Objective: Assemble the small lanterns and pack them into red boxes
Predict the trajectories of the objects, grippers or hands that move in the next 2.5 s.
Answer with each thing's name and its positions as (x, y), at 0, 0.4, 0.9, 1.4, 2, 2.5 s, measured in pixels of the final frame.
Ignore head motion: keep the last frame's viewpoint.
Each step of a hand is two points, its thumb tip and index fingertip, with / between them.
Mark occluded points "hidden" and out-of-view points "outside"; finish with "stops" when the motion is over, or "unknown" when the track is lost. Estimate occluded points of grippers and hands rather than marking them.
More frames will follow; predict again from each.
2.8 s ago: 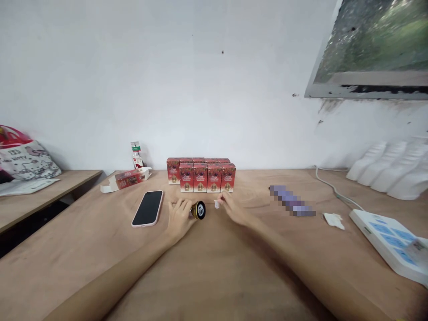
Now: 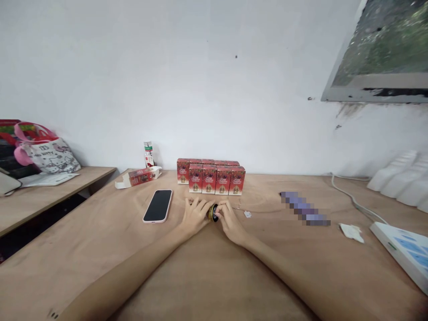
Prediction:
gold and black lantern: (210, 211) (210, 209) (210, 209) (211, 207) (191, 176) (176, 179)
left hand: (210, 214)/(213, 202) (208, 211)/(211, 201) (205, 210)/(209, 205) (214, 202)/(214, 203) (204, 186)/(204, 185) (185, 188)/(188, 189)
right hand: (217, 211)/(215, 214) (216, 211)/(214, 214) (220, 209)/(219, 212) (226, 211)/(221, 210) (216, 218)/(215, 212) (224, 213)/(223, 215)

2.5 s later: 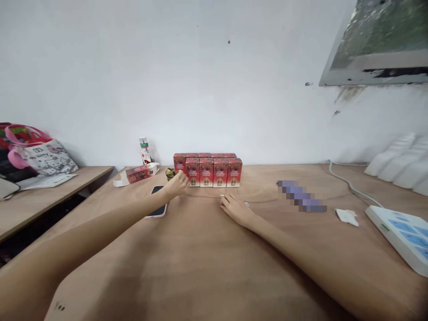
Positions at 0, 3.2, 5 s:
gold and black lantern: (172, 175) (178, 190) (178, 190)
red lantern box: (234, 173) (205, 210) (171, 152)
right hand: (221, 205)/(221, 207) (225, 201)/(221, 199) (251, 138)/(249, 142)

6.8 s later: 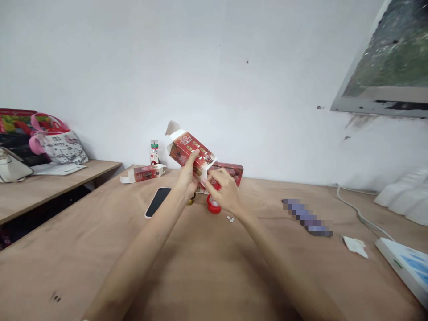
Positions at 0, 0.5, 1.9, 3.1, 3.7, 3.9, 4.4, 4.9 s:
red lantern: (214, 202) (214, 202) (214, 202) (215, 199) (213, 189) (213, 184) (211, 166) (204, 174)
red lantern box: (191, 152) (187, 151) (192, 151) (146, 170) stops
left hand: (200, 150)/(198, 154) (193, 143)/(191, 147) (190, 144)/(189, 148) (149, 164)/(150, 166) (193, 162)/(190, 149) (207, 184)/(209, 164) (216, 179)/(208, 169) (206, 190)/(211, 169)
right hand: (203, 180)/(208, 188) (206, 179)/(209, 170) (213, 181)/(212, 155) (218, 203)/(212, 182) (212, 196)/(209, 178) (211, 191)/(211, 168) (222, 172)/(223, 173) (240, 160)/(240, 164)

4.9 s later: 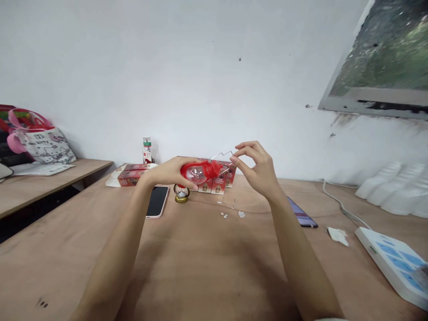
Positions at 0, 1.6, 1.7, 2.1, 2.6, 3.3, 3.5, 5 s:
red lantern: (198, 172) (175, 184) (175, 184) (190, 180) (204, 176) (204, 202) (204, 200) (202, 199)
thin wire lantern handle: (223, 160) (231, 193) (230, 194) (231, 200) hidden hidden hidden hidden
left hand: (200, 188)/(204, 167) (176, 195)/(172, 185) (177, 195)/(172, 185) unknown
right hand: (233, 157)/(233, 161) (241, 197)/(239, 198) (240, 201)/(239, 201) (240, 210)/(237, 208) (229, 169)/(226, 168) (216, 211)/(215, 209) (218, 208)/(217, 211) (223, 200)/(222, 203)

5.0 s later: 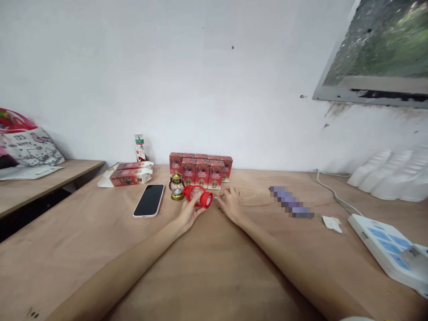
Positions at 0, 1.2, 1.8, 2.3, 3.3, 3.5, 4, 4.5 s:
red lantern: (199, 196) (202, 206) (201, 206) (202, 205) (201, 202) (203, 201) (206, 205) (207, 207)
left hand: (202, 193)/(200, 191) (206, 197)/(203, 195) (206, 201)/(202, 196) (204, 202)/(202, 198) (201, 192)/(198, 193) (201, 190)/(198, 189) (206, 198)/(207, 195) (209, 198)/(209, 198)
right hand: (220, 196)/(219, 199) (213, 213)/(207, 212) (211, 214)/(208, 215) (210, 213)/(208, 214) (235, 205)/(234, 206) (235, 203)/(235, 208) (213, 212)/(208, 212) (214, 213)/(210, 216)

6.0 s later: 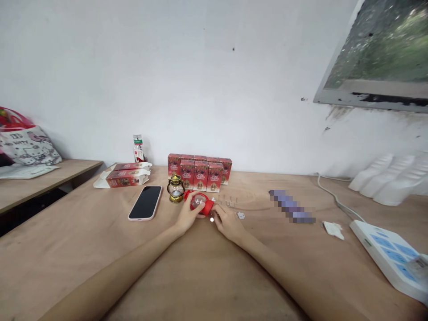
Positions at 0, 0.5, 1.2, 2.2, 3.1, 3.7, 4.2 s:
red lantern: (199, 203) (200, 200) (193, 187) stops
red lantern box: (215, 177) (215, 177) (214, 177) (220, 201) (202, 213) (195, 205) (202, 210)
left hand: (206, 203)/(201, 192) (200, 204)/(205, 189) (206, 220)/(207, 220) (197, 203)/(200, 200) (195, 212)/(195, 202) (187, 201)/(192, 199) (192, 216)/(193, 196)
right hand: (216, 214)/(210, 215) (212, 216)/(210, 215) (219, 172)/(216, 160) unknown

